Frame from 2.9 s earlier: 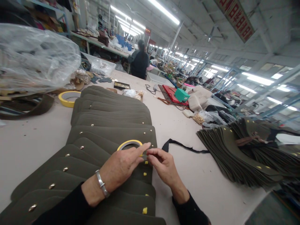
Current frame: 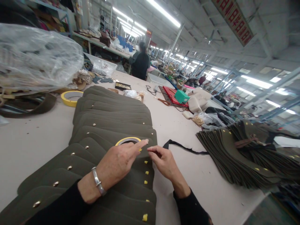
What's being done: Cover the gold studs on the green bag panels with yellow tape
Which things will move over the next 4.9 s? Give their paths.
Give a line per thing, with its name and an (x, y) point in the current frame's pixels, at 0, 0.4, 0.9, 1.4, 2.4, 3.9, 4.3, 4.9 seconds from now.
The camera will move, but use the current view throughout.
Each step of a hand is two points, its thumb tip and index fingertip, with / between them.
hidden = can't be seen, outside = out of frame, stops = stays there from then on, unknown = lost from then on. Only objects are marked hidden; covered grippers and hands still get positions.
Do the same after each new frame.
yellow tape roll: (128, 146) (131, 146) (131, 147) (127, 146) (126, 144) (133, 147) (124, 140) (123, 140)
left hand: (137, 151)/(145, 143) (139, 154)/(146, 143) (141, 156)/(140, 161) (137, 159)/(138, 159) (138, 152)/(138, 155) (142, 156)/(140, 162) (132, 151)/(135, 152) (132, 150)/(135, 150)
right hand: (150, 154)/(146, 154) (146, 154)/(142, 155) (148, 149)/(148, 152) (148, 143)/(147, 147) (147, 140)/(147, 146) (150, 150)/(150, 153) (153, 161)/(154, 165) (155, 160)/(154, 159)

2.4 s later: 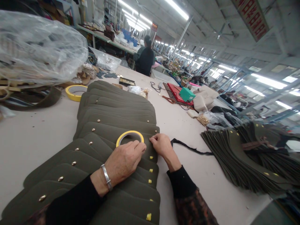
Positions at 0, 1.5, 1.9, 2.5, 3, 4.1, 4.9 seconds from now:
yellow tape roll: (130, 142) (137, 146) (128, 138) (127, 137) (129, 137) (140, 147) (139, 148)
left hand: (143, 151)/(143, 154) (147, 156)/(145, 161) (136, 149)/(139, 150) (136, 148)/(139, 148) (142, 147)/(141, 149) (146, 155)/(152, 149) (148, 159)/(147, 163)
right hand: (151, 138)/(151, 145) (154, 150)/(155, 153) (157, 161)/(157, 164) (159, 159)/(157, 158) (156, 160)/(154, 164) (154, 156)/(149, 158) (157, 148)/(156, 151)

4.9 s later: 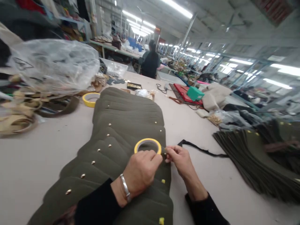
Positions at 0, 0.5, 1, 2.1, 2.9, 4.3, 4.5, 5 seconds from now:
yellow tape roll: (148, 149) (139, 146) (138, 145) (147, 147) (144, 140) (137, 142) (136, 141) (142, 139)
left hand: (157, 159)/(156, 163) (146, 156)/(149, 159) (146, 155)/(149, 158) (152, 151)/(160, 139) (154, 146)/(155, 151) (143, 151)/(147, 154) (148, 149)/(149, 152) (153, 148)/(157, 142)
right hand: (165, 149)/(164, 152) (166, 153)/(164, 157) (169, 154)/(166, 155) (165, 151)/(160, 148) (160, 149)/(158, 151) (161, 148)/(158, 150) (161, 147)/(159, 149) (161, 147)/(157, 145)

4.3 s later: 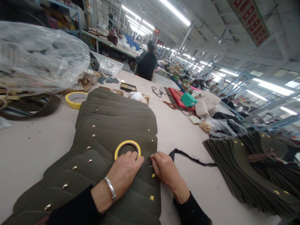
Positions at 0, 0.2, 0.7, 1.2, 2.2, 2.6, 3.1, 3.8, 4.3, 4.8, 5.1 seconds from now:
yellow tape roll: (127, 153) (127, 152) (133, 151) (132, 151) (131, 153) (131, 153) (130, 151) (135, 152) (131, 151) (128, 150) (128, 149)
left hand: (134, 162)/(138, 165) (138, 161)/(139, 164) (144, 161)/(150, 154) (142, 161)/(146, 162) (137, 166)/(141, 171) (136, 165)/(140, 168) (139, 162)/(140, 165) (144, 161)/(148, 157) (143, 160)/(144, 165) (134, 161)/(138, 163) (135, 160)/(138, 163)
right hand: (153, 158)/(150, 160) (153, 157)/(150, 159) (153, 160)/(149, 157) (150, 162)/(146, 164) (154, 153)/(152, 157) (156, 155)/(154, 155) (152, 160)/(151, 165) (149, 161)/(145, 163) (151, 159)/(148, 161) (150, 157)/(149, 160) (149, 156)/(149, 152)

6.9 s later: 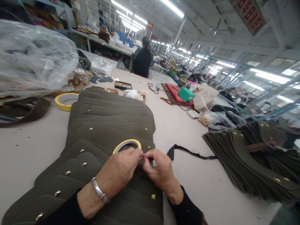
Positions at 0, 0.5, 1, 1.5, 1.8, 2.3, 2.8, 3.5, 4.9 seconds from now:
yellow tape roll: (127, 150) (127, 148) (125, 150) (124, 150) (123, 146) (127, 145) (129, 148) (128, 147) (121, 144)
left hand: (139, 157)/(141, 161) (136, 160)/(138, 163) (132, 162)/(137, 164) (135, 159)/(135, 162) (136, 157)/(136, 160) (139, 155)/(143, 142) (138, 158)/(143, 155) (138, 156)/(139, 159) (131, 154)/(132, 157)
right hand: (148, 159)/(144, 162) (150, 147)/(151, 150) (149, 148)/(148, 148) (150, 149)/(146, 150) (149, 149)/(147, 151) (146, 156)/(141, 151) (145, 157)/(142, 160) (150, 145)/(151, 148) (149, 152)/(146, 154)

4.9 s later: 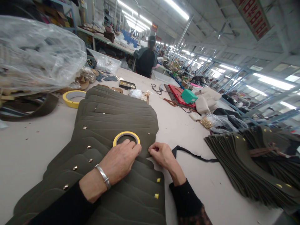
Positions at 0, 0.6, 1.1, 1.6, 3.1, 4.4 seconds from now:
yellow tape roll: (127, 142) (133, 146) (130, 146) (129, 147) (130, 140) (125, 140)
left hand: (136, 152)/(136, 156) (142, 154)/(149, 141) (141, 154)/(142, 158) (137, 158)/(140, 161) (140, 149)/(146, 141) (135, 150)/(136, 152)
right hand: (152, 152)/(149, 154) (150, 154)/(146, 151) (150, 155)/(146, 158) (151, 144)/(150, 147) (150, 152)/(148, 154) (149, 146)/(148, 149)

